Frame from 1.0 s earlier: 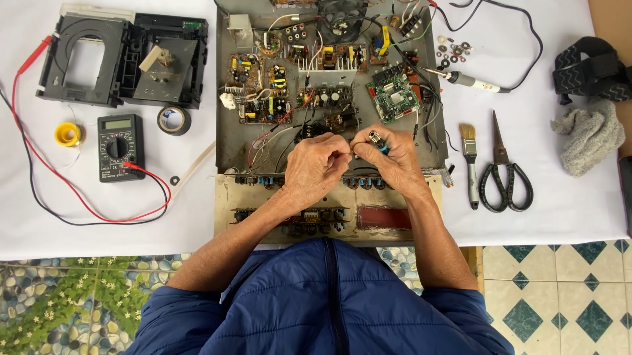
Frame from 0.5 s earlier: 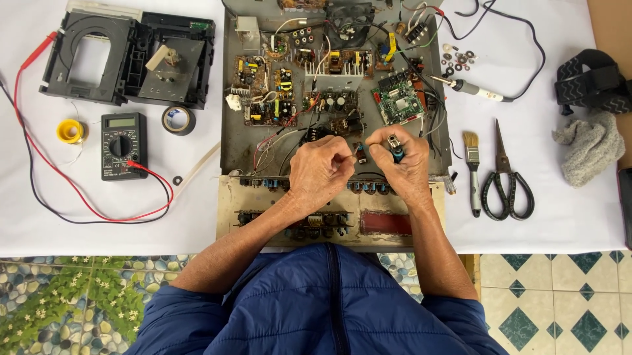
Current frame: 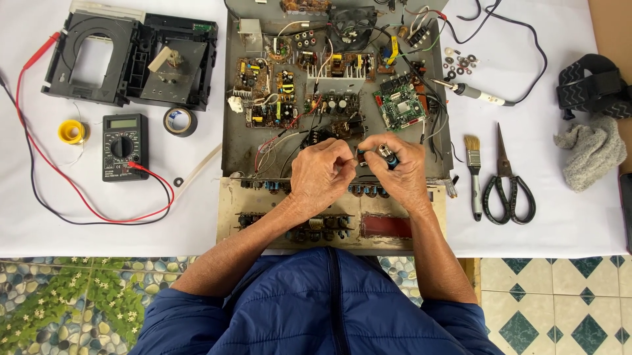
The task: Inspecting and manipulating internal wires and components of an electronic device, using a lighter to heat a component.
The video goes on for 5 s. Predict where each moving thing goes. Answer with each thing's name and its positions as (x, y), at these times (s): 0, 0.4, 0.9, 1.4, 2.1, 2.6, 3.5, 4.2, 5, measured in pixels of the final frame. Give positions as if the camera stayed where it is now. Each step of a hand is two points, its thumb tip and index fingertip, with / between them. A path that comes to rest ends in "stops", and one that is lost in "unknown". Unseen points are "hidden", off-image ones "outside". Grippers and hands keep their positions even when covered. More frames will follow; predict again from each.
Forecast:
blue lighter: (388, 156) (386, 156) (385, 156) (380, 158) (407, 147) (403, 147) (481, 111) (483, 124) (483, 124)
grey cloth rag: (591, 153) (591, 153) (591, 153) (591, 153) (591, 153) (591, 153) (591, 153) (602, 139) (588, 154)
left hand: (350, 164)/(346, 168) (349, 163)/(346, 168) (347, 164)/(345, 168) (346, 161)/(345, 167) (350, 161)/(345, 169) (347, 150)/(344, 162) (350, 164)/(346, 167) (345, 162)/(342, 170) (340, 167)/(344, 172)
right hand: (364, 148)/(360, 145) (365, 148)/(361, 142) (364, 148)/(362, 144) (359, 153)/(360, 149) (372, 138)/(371, 138) (366, 145)/(367, 148) (473, 115)/(488, 113) (589, 165)/(588, 169) (630, 172)/outside

